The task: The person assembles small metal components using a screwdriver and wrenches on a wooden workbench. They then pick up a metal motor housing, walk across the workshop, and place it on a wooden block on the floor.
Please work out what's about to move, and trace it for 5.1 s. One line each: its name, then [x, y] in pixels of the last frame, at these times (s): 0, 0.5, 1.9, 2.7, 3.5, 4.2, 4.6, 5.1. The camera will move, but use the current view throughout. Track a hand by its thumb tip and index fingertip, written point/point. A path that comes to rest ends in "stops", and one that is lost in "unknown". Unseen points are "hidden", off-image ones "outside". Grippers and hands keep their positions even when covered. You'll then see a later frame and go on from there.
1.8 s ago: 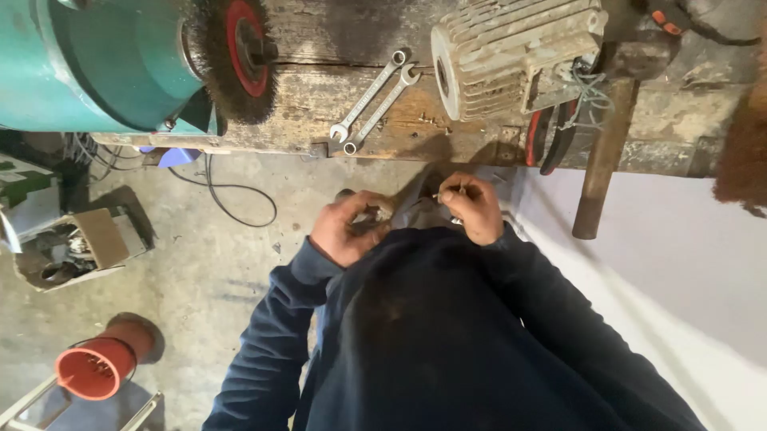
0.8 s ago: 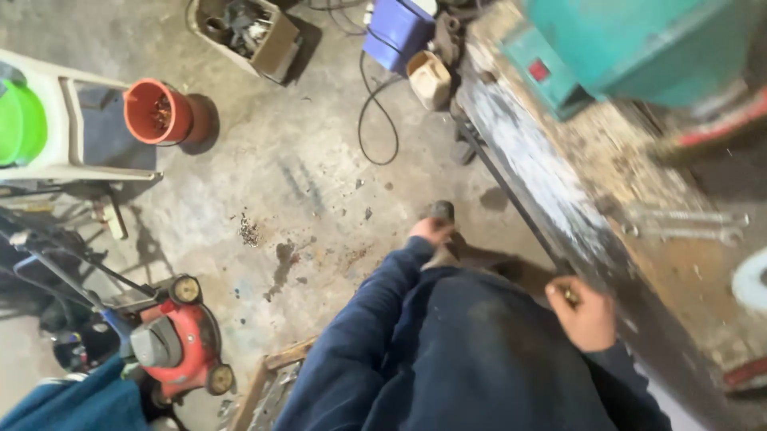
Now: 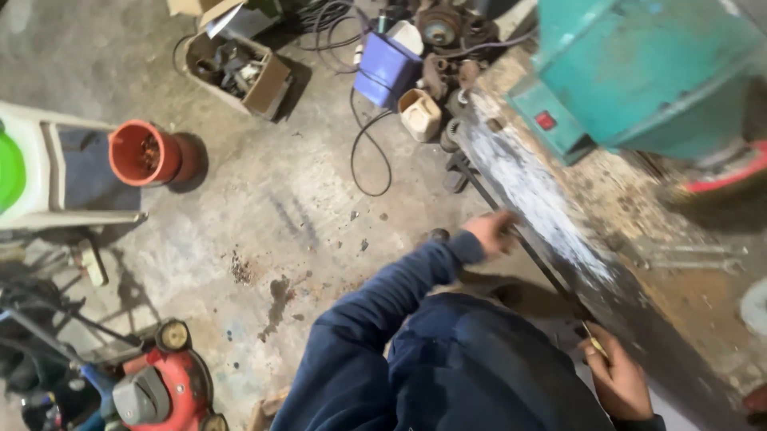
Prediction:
small yellow-handled screwdriver: [596, 344] [727, 409] [720, 320] hidden hidden hidden hidden [713, 380]
left hand: [514, 239]/[519, 222] [674, 338]/[692, 318] [676, 319]/[698, 309] [673, 314]/[692, 315] [678, 319]/[688, 307] [670, 303]/[692, 303] [669, 304]/[688, 302] [673, 323]/[685, 309]
right hand: [590, 349]/[593, 331] [727, 406]/[732, 399] [720, 329]/[727, 333] [693, 336]/[694, 343] [698, 339]/[707, 343] [693, 328]/[702, 329] [691, 318]/[689, 313] [696, 365]/[701, 358]

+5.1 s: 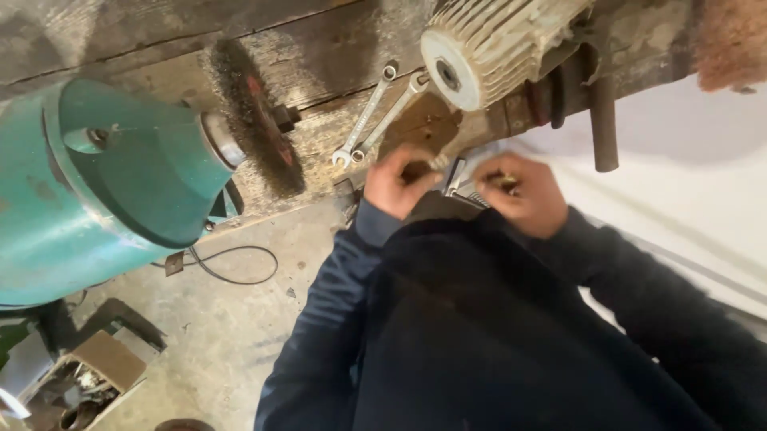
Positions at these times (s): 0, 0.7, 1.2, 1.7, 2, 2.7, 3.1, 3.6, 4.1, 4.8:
small yellow-handled screwdriver: [497, 181] [504, 221] [511, 225] [536, 248] [590, 284] [564, 291] [537, 284] [542, 277] [526, 290] [521, 285]
small off-white terminal block: [437, 163] [463, 210] [480, 236] [492, 269] [516, 299] [516, 293] [520, 288] [513, 291] [510, 294] [503, 286]
left hand: [439, 177]/[429, 159] [474, 225]/[454, 215] [491, 247]/[482, 222] [504, 280]/[490, 263] [524, 305]/[512, 291] [528, 296]/[513, 284] [521, 286]/[516, 276] [515, 288]/[510, 281] [509, 289]/[503, 287] [499, 281]/[500, 294]
right hand: [479, 188]/[476, 175] [477, 215]/[470, 209] [487, 231]/[485, 224] [530, 257]/[513, 245] [580, 298]/[587, 272] [554, 308]/[560, 279] [545, 300]/[545, 283] [545, 296]/[536, 263] [540, 309]/[537, 286] [529, 303]/[521, 282]

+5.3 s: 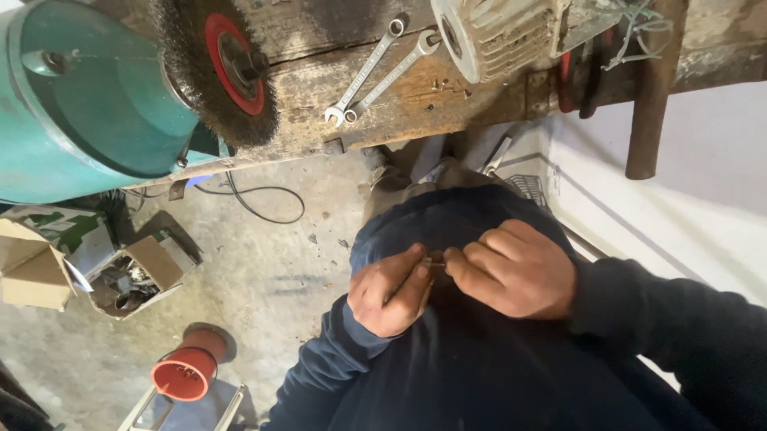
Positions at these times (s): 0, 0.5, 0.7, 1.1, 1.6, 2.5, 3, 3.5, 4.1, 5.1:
small yellow-handled screwdriver: [441, 265] [467, 256] [476, 255] [487, 259] [479, 271] [475, 260] [467, 278] [460, 230] [427, 133] [411, 131]
small off-white terminal block: [427, 261] [418, 263] [428, 273] [438, 279] [442, 275] [419, 280] [419, 278] [409, 203] [408, 125] [410, 125]
left hand: [432, 259]/[424, 266] [427, 266]/[409, 250] [433, 282]/[421, 259] [447, 293]/[432, 270] [451, 287]/[435, 266] [431, 291]/[412, 267] [440, 283]/[411, 267] [417, 216]/[406, 186] [410, 133]/[403, 109] [409, 135]/[404, 116]
right hand: [462, 272]/[452, 256] [457, 268]/[462, 251] [451, 275]/[466, 261] [454, 273]/[452, 266] [452, 269]/[452, 254] [483, 266]/[479, 246] [475, 294]/[456, 265] [465, 243]/[455, 223] [434, 142]/[431, 125] [416, 136]/[430, 134]

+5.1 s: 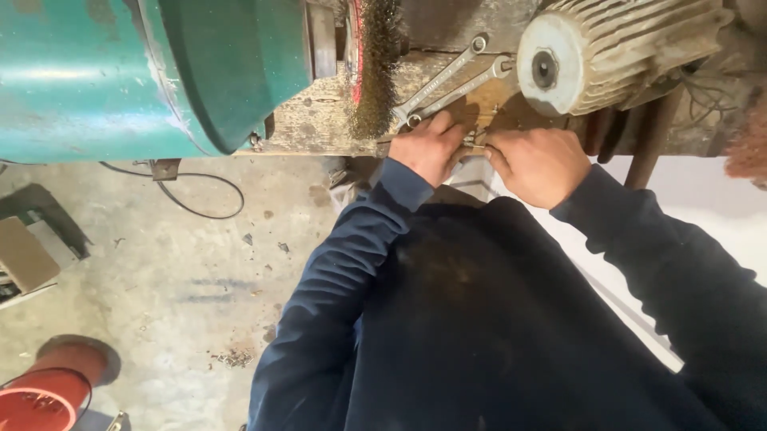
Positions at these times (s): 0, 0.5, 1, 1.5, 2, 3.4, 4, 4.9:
small yellow-handled screwdriver: [479, 147] hidden hidden hidden [474, 146] hidden hidden [497, 146]
right hand: [488, 153]/[496, 153] [489, 154]/[502, 156] [501, 157]/[500, 148] [489, 158]/[488, 150] [484, 160]/[484, 145] [510, 163]/[504, 148] [504, 160]/[502, 148] [516, 161]/[520, 151]

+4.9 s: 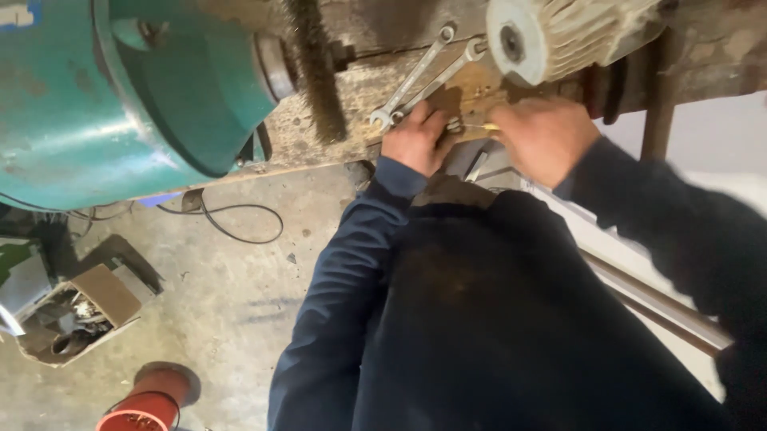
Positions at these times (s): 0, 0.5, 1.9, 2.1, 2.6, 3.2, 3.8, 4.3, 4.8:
small yellow-handled screwdriver: [484, 127] [535, 196] [516, 210] [512, 205] [522, 207] [513, 147] [484, 138] stops
small off-white terminal block: [454, 125] [502, 191] [500, 218] [490, 198] [479, 202] [478, 153] [450, 121] stops
left hand: [454, 135]/[448, 115] [500, 205]/[498, 177] [511, 228]/[508, 209] [487, 225]/[488, 206] [490, 212]/[478, 188] [472, 169]/[472, 134] [448, 134]/[448, 106] [450, 131]/[449, 106] [454, 131]/[460, 101]
right hand: [506, 138]/[509, 127] [504, 209]/[502, 198] [499, 216]/[500, 211] [495, 213]/[492, 204] [495, 222]/[495, 196] [505, 164]/[505, 123] [489, 143]/[492, 135] [485, 136]/[483, 137] [483, 136]/[482, 139]

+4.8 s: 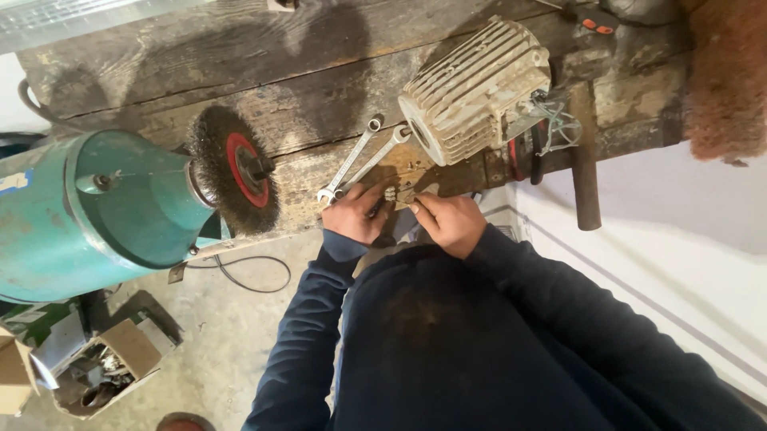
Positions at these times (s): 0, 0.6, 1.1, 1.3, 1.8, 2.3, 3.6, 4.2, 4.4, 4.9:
right hand: [413, 207]/[416, 208] [410, 205]/[412, 202] [410, 205]/[412, 203] [409, 207]/[415, 206] [409, 199]/[419, 199] [416, 205]/[416, 197] [401, 207]/[411, 206] [406, 204]/[408, 199] [404, 196]/[409, 190] [395, 209]/[401, 207]

